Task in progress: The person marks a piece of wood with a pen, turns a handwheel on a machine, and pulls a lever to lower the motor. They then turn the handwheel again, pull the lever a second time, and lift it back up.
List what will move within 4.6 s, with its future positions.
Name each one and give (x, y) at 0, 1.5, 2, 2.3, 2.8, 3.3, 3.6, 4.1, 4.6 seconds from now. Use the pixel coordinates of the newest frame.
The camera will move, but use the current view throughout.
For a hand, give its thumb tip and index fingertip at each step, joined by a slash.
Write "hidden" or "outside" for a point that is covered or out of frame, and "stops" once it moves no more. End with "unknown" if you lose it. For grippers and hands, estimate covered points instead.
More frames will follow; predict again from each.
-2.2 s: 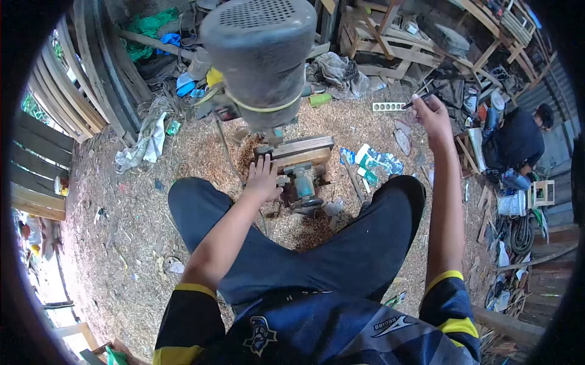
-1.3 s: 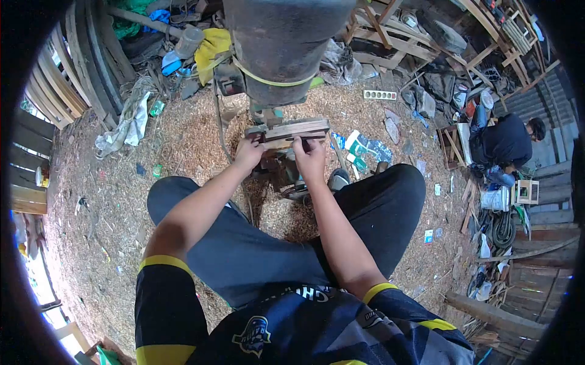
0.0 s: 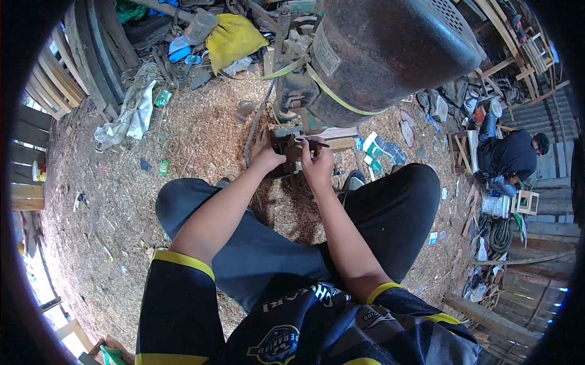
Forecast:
black pen: (315, 143) (314, 141) (315, 141) (316, 140) (314, 141) (317, 142) (318, 140) (318, 143) (327, 141)
left hand: (284, 156)/(279, 132) (283, 155)/(264, 125) (282, 153)/(263, 123) (285, 152)/(269, 123) (293, 143)/(290, 129) (288, 146)/(289, 126) (289, 144)/(291, 133) (293, 143)/(290, 132) (298, 146)/(291, 128)
right hand: (306, 142)/(309, 141) (306, 142)/(308, 141) (306, 140)/(309, 141) (308, 140)/(310, 140) (311, 140)/(314, 136) (307, 140)/(311, 140) (309, 138)/(312, 141) (307, 139)/(314, 141) (320, 140)/(323, 139)

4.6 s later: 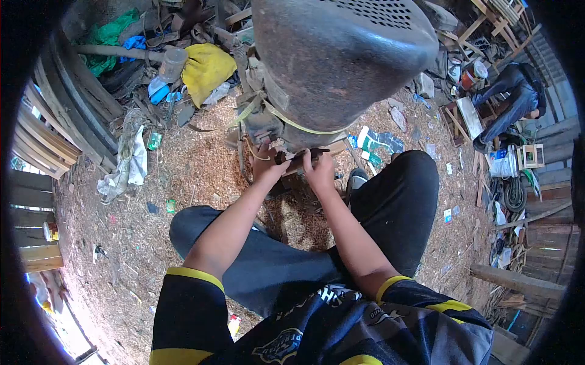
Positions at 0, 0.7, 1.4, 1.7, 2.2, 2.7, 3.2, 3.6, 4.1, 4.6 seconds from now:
black pen: (316, 151) (329, 148) (336, 145) (340, 141) (337, 142) (342, 140) (354, 138) (361, 135) (363, 134) (368, 138)
piece of wood: (315, 151) (313, 147) (318, 147) (317, 145) (317, 146) (316, 147) (316, 145) (320, 145) (322, 144) (325, 142)
left hand: (290, 162)/(280, 147) (288, 165)/(260, 149) (303, 190)/(280, 159) (300, 196)/(279, 161) (293, 185)/(285, 167) (309, 201)/(297, 173) (316, 189)/(310, 160) (318, 193)/(313, 157) unknown
right hand: (308, 152)/(311, 151) (322, 147)/(324, 146) (327, 145)/(328, 143) (333, 144)/(334, 142) (333, 142)/(336, 139) (336, 141)/(339, 140) (347, 138)/(349, 137) (353, 135)/(355, 133) (355, 133)/(358, 133) (362, 133)/(364, 135)

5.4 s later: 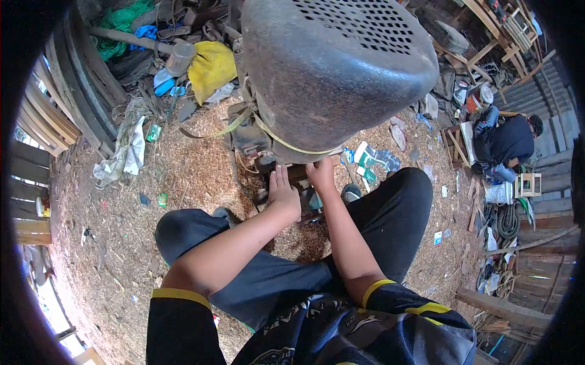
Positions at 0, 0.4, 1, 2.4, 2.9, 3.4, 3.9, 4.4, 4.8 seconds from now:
black pen: hidden hidden hidden (338, 155) (344, 150) (342, 151) (349, 149) (353, 149) (336, 153)
left hand: (296, 217)/(287, 185) (294, 218)/(285, 188) (293, 217)/(287, 190) (304, 195)/(298, 182) (310, 192)/(304, 180) (313, 198)/(311, 185) (312, 190)/(308, 179) (315, 195)/(308, 180) (312, 189)/(308, 176)
right hand: (306, 154)/(312, 158) (303, 155)/(309, 154) (308, 152)/(313, 156) (332, 149)/(334, 147) (337, 148)/(339, 146) (336, 153)/(339, 151) (344, 148)/(344, 147) (346, 148)/(348, 146) (335, 152)/(337, 147)

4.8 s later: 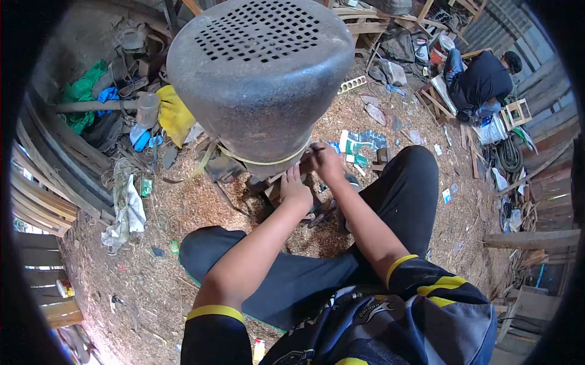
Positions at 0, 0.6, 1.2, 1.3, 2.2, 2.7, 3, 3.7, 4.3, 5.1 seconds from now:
black pen: (316, 151) (302, 164) (302, 162) (293, 167) (293, 168) (293, 167) (293, 166) (297, 165) (290, 170) (289, 183)
left hand: (307, 192)/(298, 180) (291, 214)/(274, 200) (284, 220)/(264, 201) (286, 222)/(266, 201) (286, 222)/(265, 200) (281, 226)/(265, 200) (280, 229)/(266, 201) (284, 233)/(267, 204) (282, 231)/(267, 205) (282, 231)/(270, 208)
right hand: (315, 150)/(316, 145) (294, 163)/(301, 168) (287, 165)/(292, 168) (281, 173)/(286, 174) (283, 166)/(288, 172) (282, 168)/(287, 171) (282, 168)/(287, 172) (285, 165)/(291, 168) (280, 170)/(288, 174) (282, 180)/(283, 176)

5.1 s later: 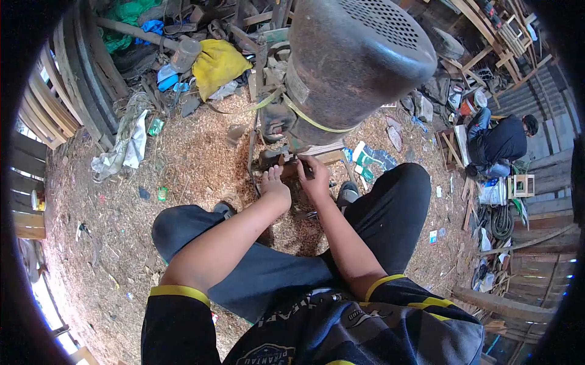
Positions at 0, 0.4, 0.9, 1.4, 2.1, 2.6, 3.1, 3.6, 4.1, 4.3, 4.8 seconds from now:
black pen: (305, 166) (315, 164) (322, 162) (325, 160) (335, 158) (336, 159) (342, 156) (354, 153) (355, 154) (355, 152) (335, 161)
left hand: (279, 211)/(276, 186) (280, 214)/(277, 186) (285, 205)/(278, 178) (296, 205)/(289, 173) (296, 198)/(296, 165) (309, 195)/(310, 158) (309, 190)/(314, 154) (311, 188)/(317, 152) (311, 187)/(315, 153) (311, 187)/(315, 153) (305, 196)/(300, 170)
right hand: (301, 162)/(302, 158) (306, 160)/(308, 157) (315, 156)/(317, 157) (318, 154)/(320, 152) (328, 151)/(332, 154) (329, 151)/(331, 152) (336, 149)/(339, 146) (349, 147)/(350, 149) (349, 146)/(351, 149) (349, 146)/(351, 149) (325, 153)/(329, 155)

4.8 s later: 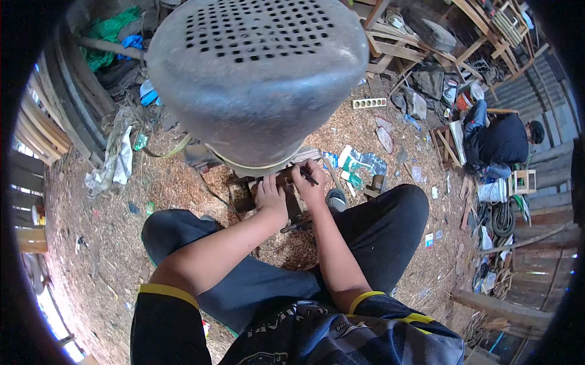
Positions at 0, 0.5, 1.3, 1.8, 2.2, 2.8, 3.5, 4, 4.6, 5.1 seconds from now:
black pen: (307, 175) (298, 175) (285, 177) (285, 174) (287, 173) (286, 172) (286, 176) (291, 176) (297, 171) (314, 166)
piece of wood: (294, 160) (290, 165) (281, 166) (280, 165) (282, 166) (281, 166) (285, 165) stops
left hand: (279, 212)/(274, 185) (278, 211)/(272, 189) (264, 202)/(260, 189) (263, 211)/(260, 193) (266, 220)/(260, 194) (258, 231)/(252, 199) (261, 233)/(255, 203) (262, 235)/(254, 204) (263, 226)/(259, 197) (277, 222)/(271, 190)
right hand: (296, 167)/(301, 169) (286, 167)/(290, 169) (272, 172)/(279, 175) (273, 171)/(277, 170) (272, 170)/(276, 170) (270, 171)/(276, 175) (269, 170)/(275, 175) (278, 171)/(282, 173) (287, 169)/(292, 170) (307, 163)/(312, 164)

